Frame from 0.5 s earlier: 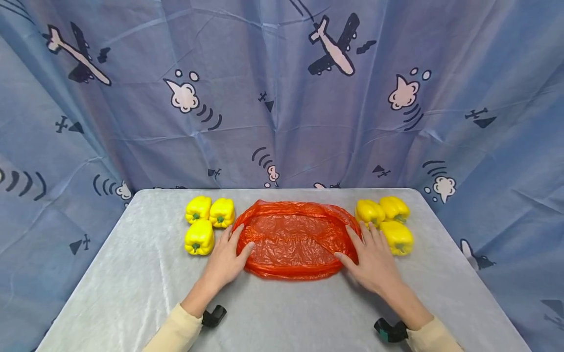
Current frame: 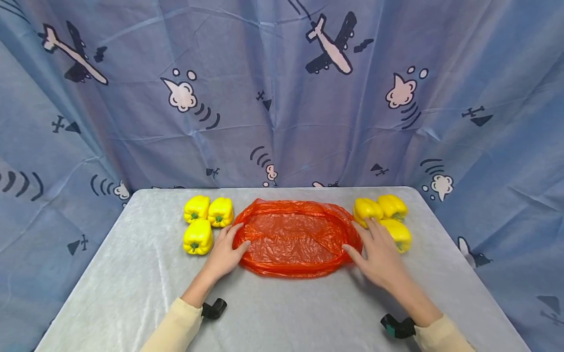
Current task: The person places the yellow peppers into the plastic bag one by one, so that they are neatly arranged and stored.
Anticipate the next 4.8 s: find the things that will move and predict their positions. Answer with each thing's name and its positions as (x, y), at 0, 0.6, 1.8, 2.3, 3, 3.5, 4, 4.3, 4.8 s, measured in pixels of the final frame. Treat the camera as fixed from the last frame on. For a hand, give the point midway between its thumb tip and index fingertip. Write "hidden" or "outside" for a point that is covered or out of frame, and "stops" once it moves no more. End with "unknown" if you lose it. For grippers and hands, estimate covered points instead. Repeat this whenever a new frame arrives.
yellow bell pepper: (397, 236) (397, 236) (391, 236) (391, 237) (367, 230) (342, 225) (317, 218) (301, 217) (282, 217)
right hand: (358, 234) (378, 224) (397, 224) (395, 224) (373, 218) (346, 215) (321, 209) (306, 210) (287, 209)

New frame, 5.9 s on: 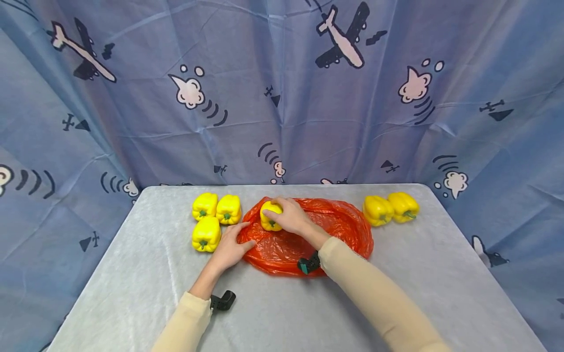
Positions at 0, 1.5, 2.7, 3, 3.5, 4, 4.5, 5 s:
right hand: (277, 206) (352, 199) (412, 188) (410, 194) (410, 197) (413, 199) (418, 198) (411, 188)

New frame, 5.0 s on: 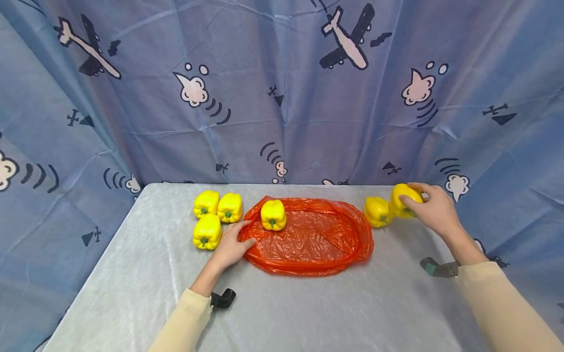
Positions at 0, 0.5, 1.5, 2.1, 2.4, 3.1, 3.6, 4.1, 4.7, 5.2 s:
yellow bell pepper: (405, 200) (380, 198) (332, 201) (314, 207) (306, 210) (299, 214) stops
right hand: (413, 190) (387, 187) (339, 191) (320, 197) (312, 199) (305, 203) (310, 203) (327, 201) (362, 196) (381, 195)

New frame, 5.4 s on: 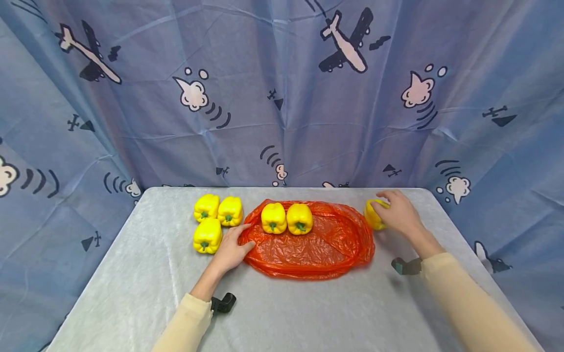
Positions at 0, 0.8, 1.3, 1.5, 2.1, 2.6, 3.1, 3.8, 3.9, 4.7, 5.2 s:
yellow bell pepper: (376, 214) (379, 215) (380, 212) (381, 208) (375, 203) (361, 203) (344, 209) (327, 215) stops
right hand: (383, 199) (384, 206) (386, 203) (387, 199) (383, 193) (370, 193) (351, 200) (333, 207) (332, 208) (336, 208) (347, 209)

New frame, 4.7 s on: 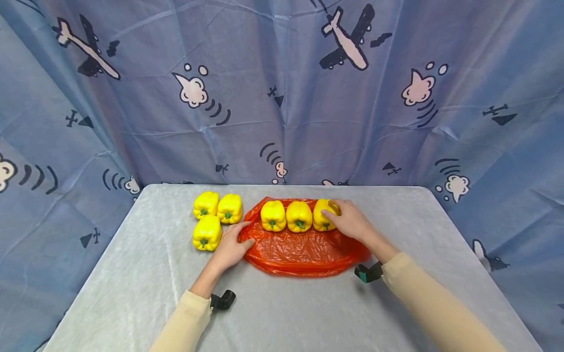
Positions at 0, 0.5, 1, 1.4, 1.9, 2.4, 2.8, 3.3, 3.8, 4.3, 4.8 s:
right hand: (335, 206) (346, 207) (362, 213) (366, 224) (362, 231) stops

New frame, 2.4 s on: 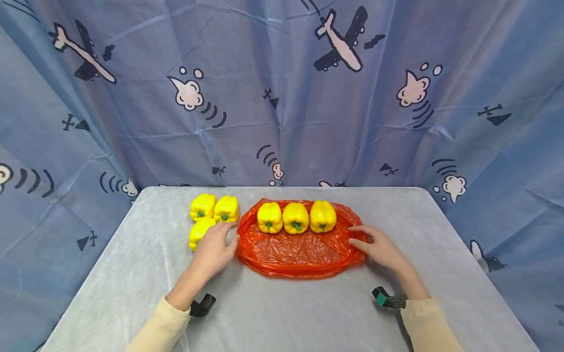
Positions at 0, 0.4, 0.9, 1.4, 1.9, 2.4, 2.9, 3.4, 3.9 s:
yellow bell pepper: (199, 232) (199, 232) (205, 235) (205, 236) (204, 236) (211, 229) (232, 228) (254, 230) (279, 230)
left hand: (247, 229) (226, 221) (218, 221) (219, 222) (218, 223) (225, 219) (245, 217) (268, 220) (293, 220)

